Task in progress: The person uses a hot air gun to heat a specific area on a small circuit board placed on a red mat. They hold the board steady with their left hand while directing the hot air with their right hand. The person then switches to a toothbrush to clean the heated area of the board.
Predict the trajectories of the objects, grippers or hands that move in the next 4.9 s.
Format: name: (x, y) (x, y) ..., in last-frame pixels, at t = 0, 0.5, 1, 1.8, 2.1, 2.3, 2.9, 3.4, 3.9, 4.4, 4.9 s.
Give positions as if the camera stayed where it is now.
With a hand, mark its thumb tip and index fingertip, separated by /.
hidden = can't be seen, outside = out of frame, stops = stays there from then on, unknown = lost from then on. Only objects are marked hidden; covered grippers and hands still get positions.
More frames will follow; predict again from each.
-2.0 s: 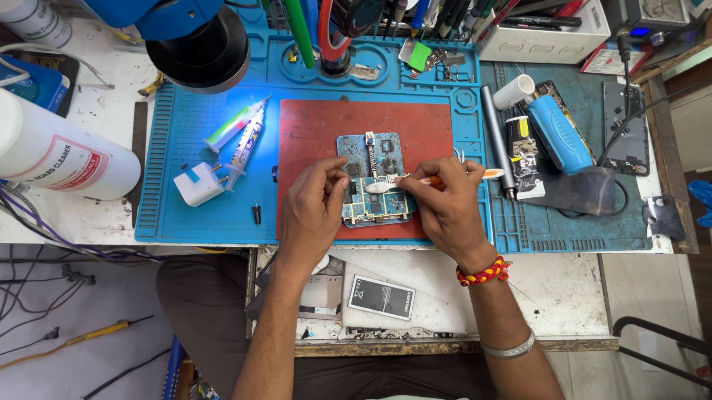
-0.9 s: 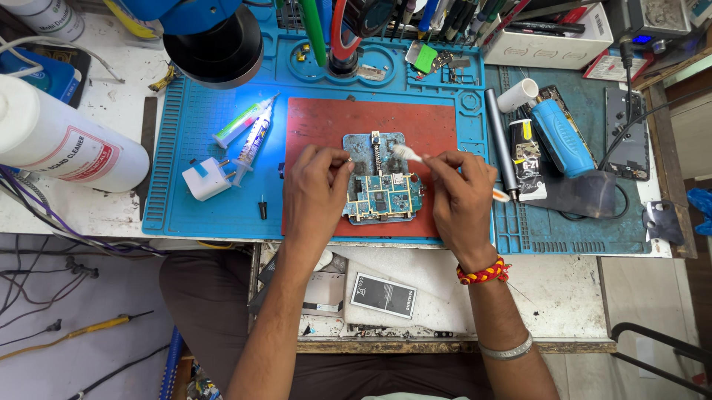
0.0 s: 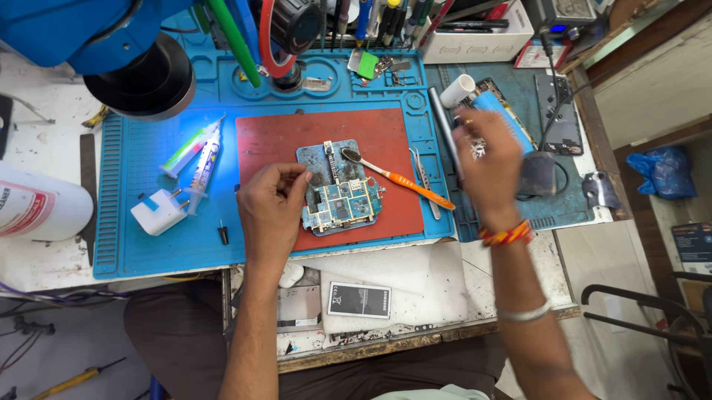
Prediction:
grey corded soldering iron: hidden hidden (557, 59) (431, 204) (427, 207) stops
right hand: (460, 132)/(460, 115) outside (564, 70)/(568, 65) (369, 204)/(369, 191) (367, 210)/(367, 199) (368, 210)/(365, 196) stops

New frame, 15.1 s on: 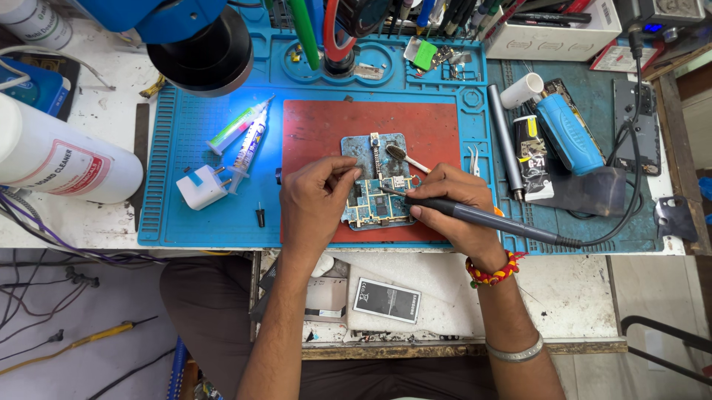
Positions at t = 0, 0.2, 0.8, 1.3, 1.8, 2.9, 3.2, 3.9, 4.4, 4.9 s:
grey corded soldering iron: (477, 216) (479, 215) (477, 213) (480, 216) (479, 215) (487, 212) (493, 207) (482, 215) (486, 213) (474, 215)
left hand: (359, 171)/(354, 161) (356, 169)/(354, 161) (354, 232)/(344, 186) (354, 231)/(339, 186) (335, 196)/(323, 166) (337, 175)/(330, 172) (332, 178)/(327, 179) (353, 171)/(352, 164) stops
right hand: (413, 211)/(412, 195) (414, 210)/(413, 195) (412, 210)/(410, 194) (413, 210)/(412, 195) (413, 210)/(412, 194) (420, 196)/(422, 180) (422, 198)/(424, 185) (416, 198)/(421, 183) (411, 206)/(416, 193) (403, 221)/(404, 202)

